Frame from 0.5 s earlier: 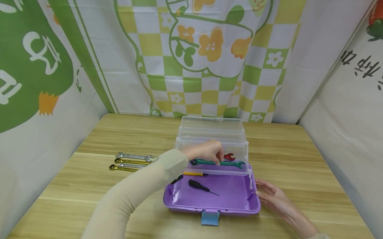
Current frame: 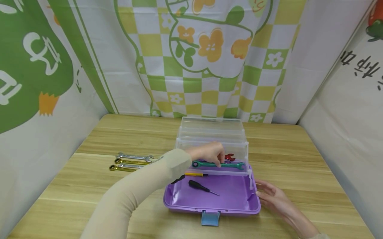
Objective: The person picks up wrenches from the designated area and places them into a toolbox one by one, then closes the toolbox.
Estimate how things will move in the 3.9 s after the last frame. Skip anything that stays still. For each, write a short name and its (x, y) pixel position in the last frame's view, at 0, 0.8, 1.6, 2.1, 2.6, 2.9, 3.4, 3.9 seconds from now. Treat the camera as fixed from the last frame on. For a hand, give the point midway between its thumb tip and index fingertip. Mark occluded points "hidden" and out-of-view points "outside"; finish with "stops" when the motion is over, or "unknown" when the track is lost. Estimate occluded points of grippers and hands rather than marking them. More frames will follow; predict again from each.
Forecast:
left hand: (216, 164) (217, 164) (217, 164) (216, 161) (206, 154) (193, 151) (173, 151) (158, 157)

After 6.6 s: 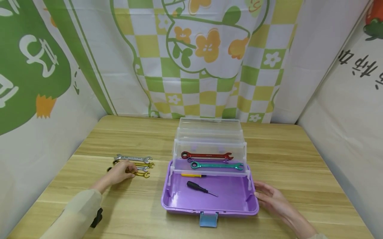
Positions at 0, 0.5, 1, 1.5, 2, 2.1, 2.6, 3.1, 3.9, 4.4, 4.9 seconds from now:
gold ratchet wrench: (129, 173) (127, 174) (127, 174) (129, 172) (133, 169) (134, 168) (142, 164) (156, 158) (178, 153) (191, 152) (203, 158)
left hand: (133, 172) (131, 173) (131, 173) (132, 173) (135, 170) (137, 169) (143, 165) (156, 159) (178, 152) (191, 152) (203, 158)

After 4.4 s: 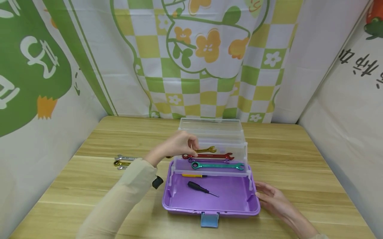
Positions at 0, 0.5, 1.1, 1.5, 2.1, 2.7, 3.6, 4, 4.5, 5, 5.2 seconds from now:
gold ratchet wrench: (191, 153) (204, 158) (205, 165) (205, 168) stops
left hand: (192, 153) (204, 158) (206, 165) (207, 168) (207, 170) (206, 170) (206, 169) (201, 163) (188, 160) (170, 160) (162, 162)

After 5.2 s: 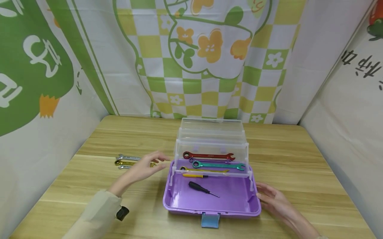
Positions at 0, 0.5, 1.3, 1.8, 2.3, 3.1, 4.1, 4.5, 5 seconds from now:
small silver wrench: (126, 167) (126, 167) (126, 167) (126, 167) (136, 168) stops
left hand: (164, 161) (148, 166) (135, 167) (135, 168) stops

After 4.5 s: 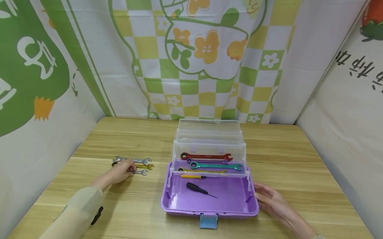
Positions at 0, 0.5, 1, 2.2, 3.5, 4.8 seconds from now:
small silver wrench: (132, 171) (133, 172) (133, 172) (135, 165) (152, 146) (191, 132)
left hand: (131, 171) (132, 172) (131, 171) (131, 167) (149, 147) (187, 131)

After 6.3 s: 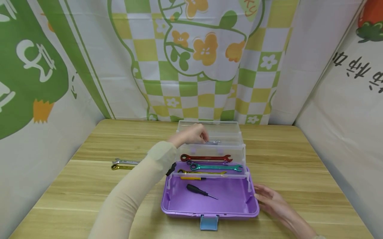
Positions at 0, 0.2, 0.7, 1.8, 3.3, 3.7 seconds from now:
left hand: (201, 142) (201, 143) (201, 143) (194, 137) (145, 159) (137, 165)

